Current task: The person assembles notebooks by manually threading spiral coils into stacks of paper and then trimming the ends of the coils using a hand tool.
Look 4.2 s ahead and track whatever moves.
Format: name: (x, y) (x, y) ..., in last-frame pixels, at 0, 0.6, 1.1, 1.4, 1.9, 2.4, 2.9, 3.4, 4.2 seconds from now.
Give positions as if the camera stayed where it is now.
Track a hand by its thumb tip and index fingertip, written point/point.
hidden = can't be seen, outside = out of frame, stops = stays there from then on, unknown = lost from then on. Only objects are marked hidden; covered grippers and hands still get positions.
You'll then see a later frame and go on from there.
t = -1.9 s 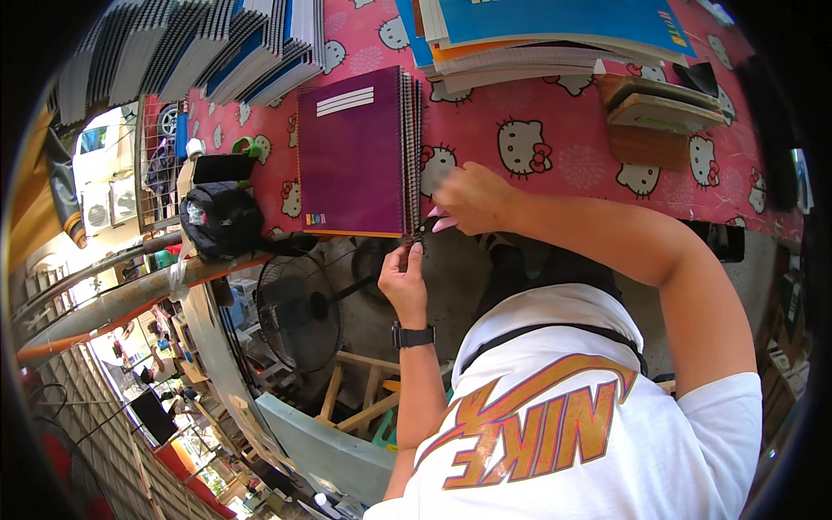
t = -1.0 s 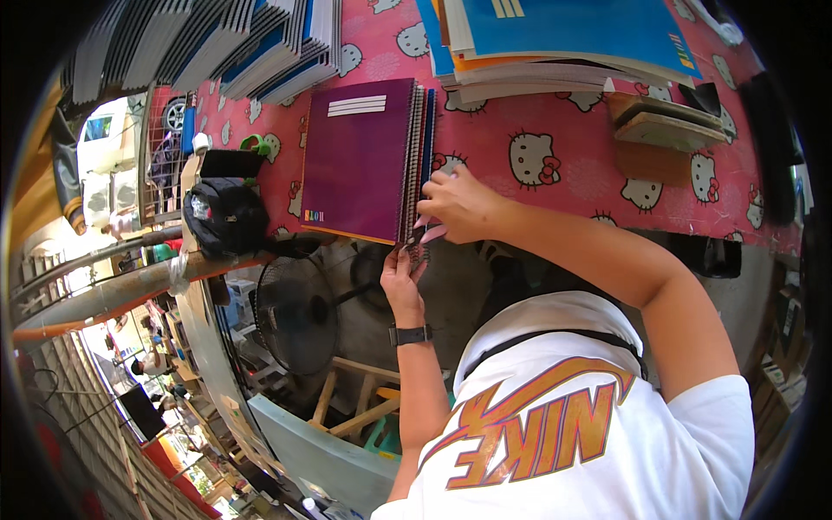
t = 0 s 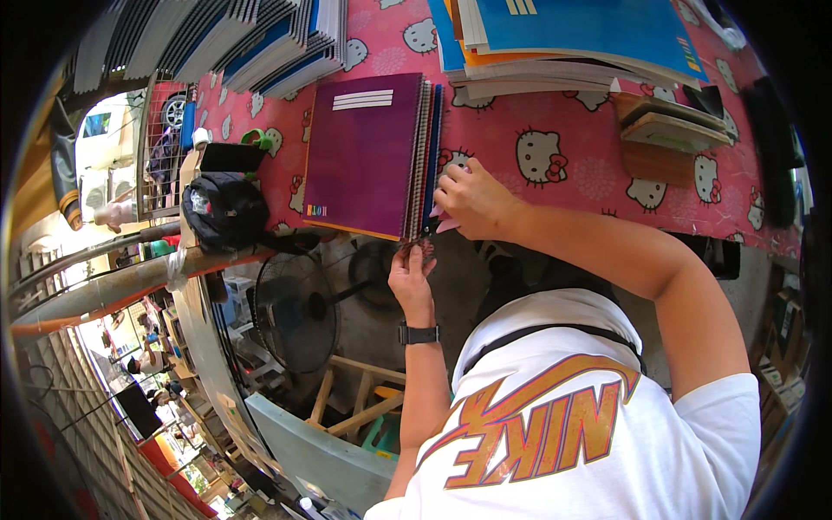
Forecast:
stack of spiral notebooks with purple cover: (370, 159) (368, 157) (369, 157) (369, 156) (368, 156) (368, 155) (368, 154) (368, 154) (354, 165)
pink-handled cutting pliers: (441, 221) (441, 223) (442, 223) (444, 222) (448, 221) (449, 221) (450, 222) (515, 153) (515, 153)
left hand: (414, 246)/(415, 241) (417, 246)/(417, 243) (419, 246)/(421, 240) (418, 245)/(421, 240) (424, 243)/(426, 241) (424, 242)/(426, 241) (421, 248)/(424, 244) (549, 209)/(528, 166) (360, 225)/(382, 217)
right hand: (459, 218)/(450, 201) (446, 232)/(458, 212) (453, 220)/(455, 202) (449, 227)/(464, 212) (465, 212)/(458, 199) (464, 214)/(462, 199) (467, 219)/(471, 206) (529, 159)/(508, 179) (719, 105)/(699, 97)

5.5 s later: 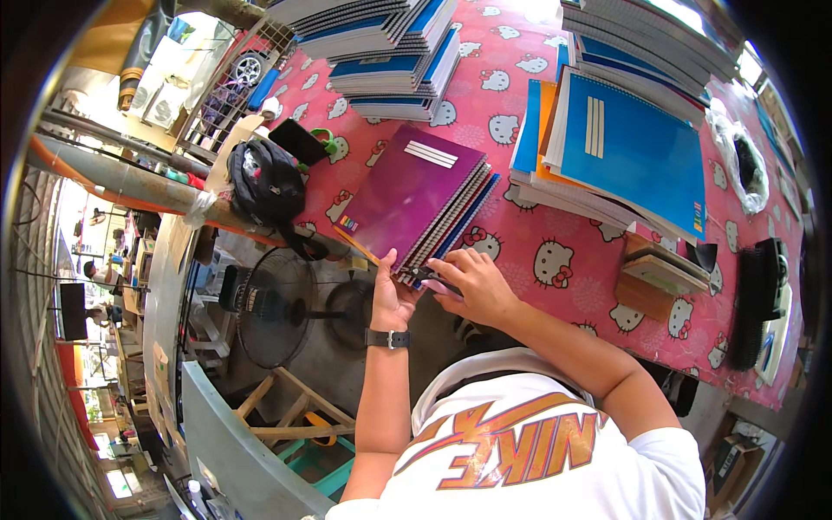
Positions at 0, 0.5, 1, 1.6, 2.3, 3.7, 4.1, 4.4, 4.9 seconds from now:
stack of spiral notebooks with purple cover: (411, 201) (412, 201) (412, 201) (415, 202) (415, 203) (427, 226) (453, 233) (424, 212) (417, 206)
pink-handled cutting pliers: (439, 286) (448, 294) (439, 293) (456, 301) (457, 297) (547, 258) stops
left hand: (390, 250)/(411, 250) (395, 251)/(414, 252) (395, 250)/(414, 251) (396, 249)/(414, 252) (397, 250)/(414, 253) (385, 199)/(383, 188) (410, 218)/(418, 214) (370, 252)/(370, 219) (379, 242)/(369, 214)
right hand: (442, 298)/(432, 265) (434, 280)/(433, 297) (446, 304)/(437, 276) (446, 298)/(446, 293) (453, 308)/(453, 296) (477, 216)/(495, 213) (489, 205)/(510, 206) (458, 228)/(487, 177) (442, 226)/(470, 175)

